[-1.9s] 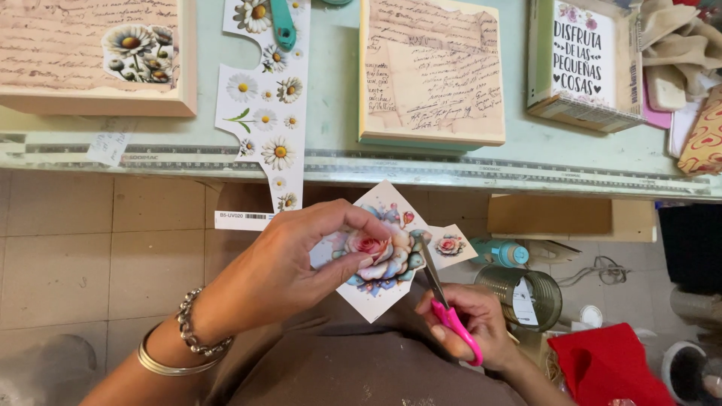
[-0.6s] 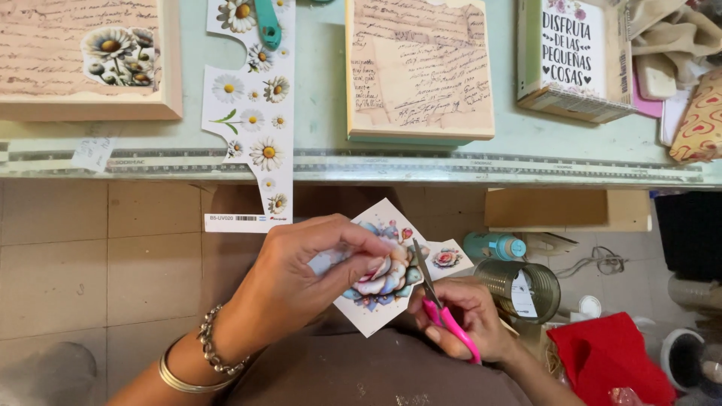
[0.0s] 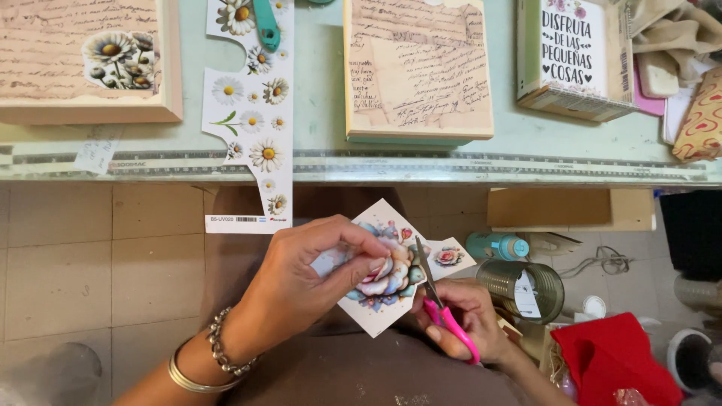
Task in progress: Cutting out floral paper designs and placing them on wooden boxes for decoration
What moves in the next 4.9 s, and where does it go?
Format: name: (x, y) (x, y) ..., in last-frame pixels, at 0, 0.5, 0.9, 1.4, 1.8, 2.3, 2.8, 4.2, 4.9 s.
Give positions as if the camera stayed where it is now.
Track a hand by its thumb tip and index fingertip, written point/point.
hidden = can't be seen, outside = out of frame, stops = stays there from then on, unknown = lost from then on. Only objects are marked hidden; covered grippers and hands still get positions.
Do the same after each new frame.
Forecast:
pink-handled scissors: (435, 301) (448, 307) (445, 306) (446, 306) (442, 299) (437, 296) (459, 258) (518, 215) (435, 281)
paper with large pink rose: (377, 267) (407, 279) (408, 282) (409, 283) (400, 281) (388, 279) (423, 229) (427, 183) (408, 189)
small rose paper cutout: (448, 257) (464, 246) (462, 244) (462, 241) (456, 240) (449, 244) (479, 201) (522, 137) (522, 137)
left hand: (379, 262)/(382, 256) (399, 273)/(395, 270) (398, 275)/(393, 272) (399, 277)/(392, 276) (394, 274)/(387, 274) (387, 272)/(382, 272) (426, 220)/(426, 202) (452, 218)/(441, 175) (422, 223)/(415, 188)
right hand: (426, 330)/(416, 317) (414, 329)/(404, 282) (416, 332)/(405, 282) (423, 337)/(408, 286) (420, 335)/(406, 286) (411, 319)/(405, 292) (441, 279)/(437, 257) (460, 222)/(485, 219) (406, 315)/(401, 281)

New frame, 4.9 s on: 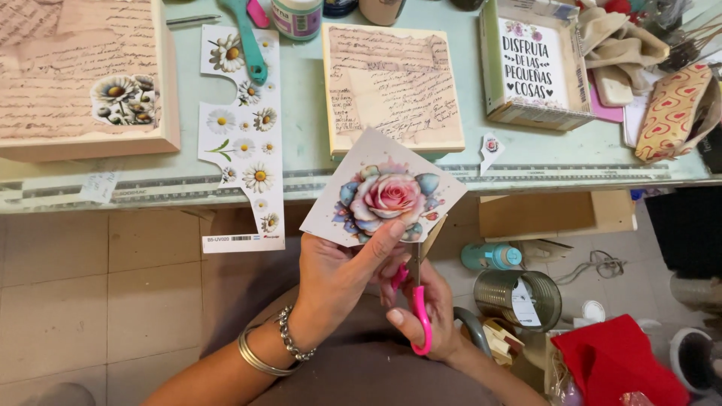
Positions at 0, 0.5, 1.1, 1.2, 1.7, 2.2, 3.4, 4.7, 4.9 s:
pink-handled scissors: (417, 280) (417, 275) (416, 272) (417, 272) (421, 273) (440, 276) (445, 279) (435, 287) (438, 286)
paper with large pink rose: (385, 196) (383, 199) (382, 200) (382, 199) (385, 199) (399, 231) (393, 242) (385, 223) (389, 227)
left hand: (398, 224)/(392, 195) (406, 225)/(396, 193) (405, 226)/(392, 185) (405, 226)/(395, 188) (407, 229)/(398, 186) (390, 244)/(389, 225) (387, 255)/(386, 236) (373, 234)/(361, 231) (377, 238)/(364, 234)
right hand: (391, 311)/(387, 283) (390, 301)/(393, 284) (391, 297)/(394, 287) (391, 296)/(394, 290) (396, 296)/(398, 290) (413, 303)/(406, 286) (420, 304)/(419, 297) (410, 313)/(408, 302) (413, 314)/(408, 297)

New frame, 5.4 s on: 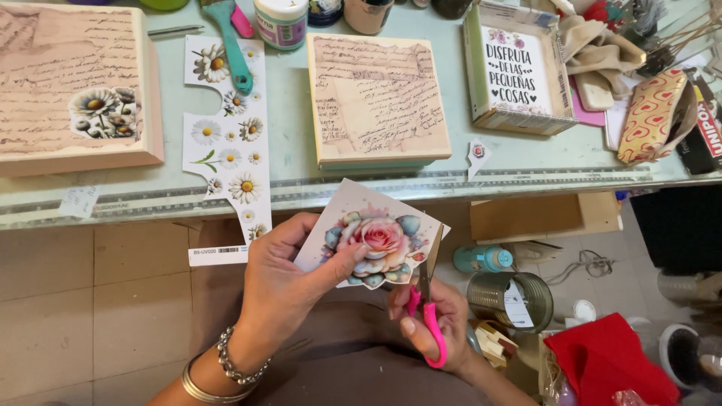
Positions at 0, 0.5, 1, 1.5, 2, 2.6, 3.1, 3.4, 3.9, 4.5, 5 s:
pink-handled scissors: (425, 293) (415, 300) (410, 306) (422, 303) (429, 301) (438, 304) (439, 302) (437, 304) (433, 296) (418, 300) (411, 306)
paper with large pink rose: (373, 237) (361, 238) (352, 244) (370, 255) (382, 263) (392, 276) (406, 282) (409, 284) (392, 268) (364, 247) (353, 244)
left hand: (362, 249)/(347, 245) (352, 246)/(339, 241) (345, 250)/(338, 242) (361, 263)/(350, 260) (375, 271)/(364, 269) (388, 281)/(383, 266) (400, 288)/(396, 277) (406, 291)/(400, 284) (388, 278)/(383, 258) (360, 257)/(335, 253) (351, 251)/(334, 243)
right hand: (404, 320)/(399, 305) (394, 327)/(393, 319) (391, 333)/(394, 330) (401, 331)/(398, 318) (405, 328)/(401, 321) (407, 323)/(398, 307) (412, 331)/(433, 282) (410, 332)/(442, 279) (402, 313)/(397, 296) (393, 323)/(396, 317) (388, 329)/(391, 324)

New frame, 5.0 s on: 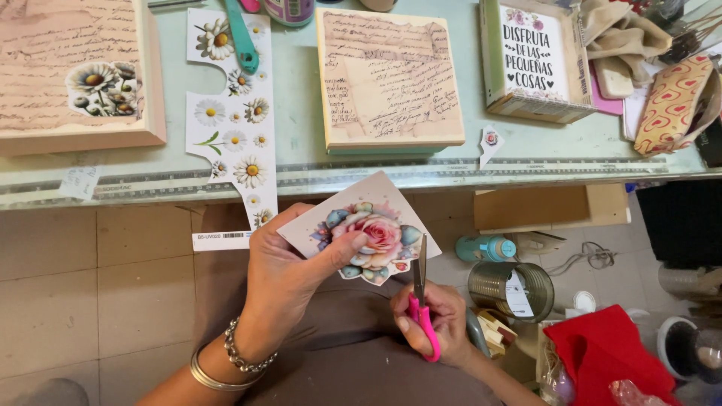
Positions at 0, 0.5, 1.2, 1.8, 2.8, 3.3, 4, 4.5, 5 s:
pink-handled scissors: (420, 297) (417, 300) (434, 296) (437, 297) (444, 292) (444, 292) (429, 287) (409, 301) (395, 309)
paper with large pink rose: (363, 232) (358, 233) (387, 248) (392, 251) (403, 258) (413, 267) (372, 238) (341, 228) (344, 219)
left hand: (361, 239)/(343, 231) (358, 237)/(337, 238) (384, 255)/(362, 256) (389, 261)/(366, 263) (399, 269)/(381, 268) (414, 278)/(400, 265) (368, 244)/(346, 243) (348, 222)/(347, 211) (347, 222)/(344, 206)
right hand: (396, 319)/(399, 314) (394, 321)/(395, 316) (408, 325)/(397, 308) (407, 319)/(399, 307) (412, 307)/(405, 278) (413, 303)/(420, 264) (404, 308)/(405, 305) (386, 322)/(390, 319) (377, 333)/(380, 328)

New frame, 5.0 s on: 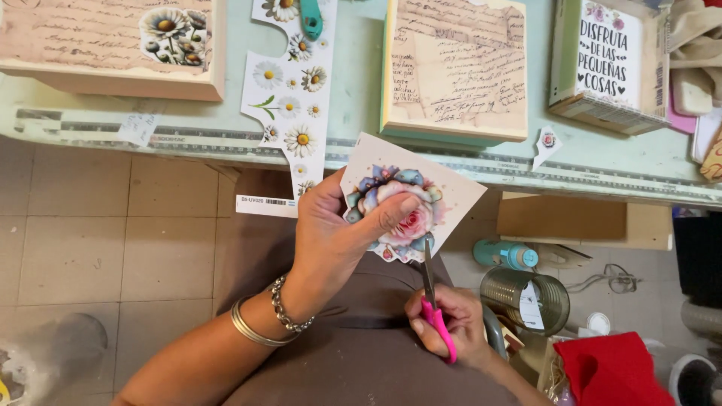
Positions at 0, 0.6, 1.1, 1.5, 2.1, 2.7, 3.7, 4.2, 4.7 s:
pink-handled scissors: (431, 300) (427, 302) (423, 305) (424, 305) (475, 295) (475, 296) (474, 290) (472, 289) (468, 283)
paper with large pink rose: (406, 201) (427, 211) (429, 213) (431, 214) (435, 239) (430, 240) (428, 237) (434, 244) (437, 239)
left hand: (410, 203)/(406, 187) (428, 213)/(427, 216) (435, 219)/(429, 218) (436, 221)/(431, 220) (451, 254)/(442, 239) (447, 255)/(429, 245) (443, 248)/(425, 241) (453, 256)/(446, 236) (451, 252)/(444, 228)
right hand: (410, 321)/(413, 317) (406, 324)/(411, 318) (403, 327)/(409, 326) (405, 327)/(410, 324) (445, 319)/(436, 309) (446, 323)/(441, 309) (451, 320)/(443, 304) (438, 305)/(434, 284) (437, 294)/(434, 271)

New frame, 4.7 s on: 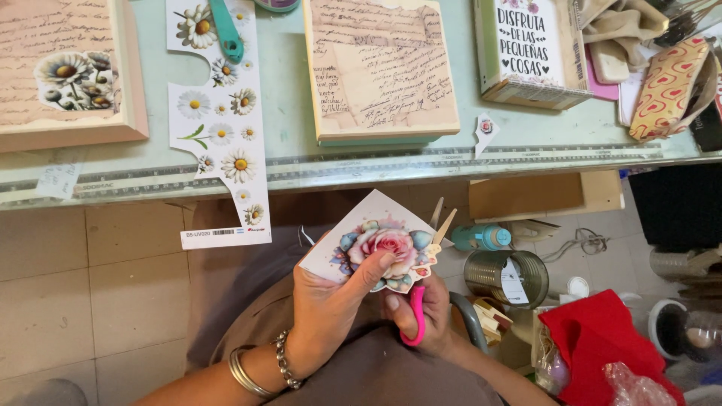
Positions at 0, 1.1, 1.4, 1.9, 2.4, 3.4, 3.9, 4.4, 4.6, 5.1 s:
pink-handled scissors: (420, 281) (395, 289) (391, 292) (396, 290) (397, 290) (410, 288) (413, 286) (412, 284) (412, 282) (402, 288)
paper with large pink rose: (376, 245) (336, 217) (336, 216) (358, 227) (358, 233) (366, 246) (366, 245) (367, 244) (367, 243) (352, 233)
left hand: (390, 256)/(382, 233) (346, 227)/(342, 214) (344, 227)/(340, 208) (363, 240)/(356, 243) (366, 241)/(366, 235) (378, 250)/(383, 244) (380, 250)/(386, 242) (382, 251)/(388, 242) (382, 249)/(386, 243) (365, 245)/(372, 248)
right hand: (391, 296)/(386, 274) (372, 312)/(377, 308) (371, 315)/(375, 313) (374, 317)/(376, 311) (377, 320)/(377, 309) (382, 314)/(381, 303) (385, 309)/(384, 299) (383, 305)/(387, 305) (384, 303)/(385, 302) (379, 311)/(381, 307)

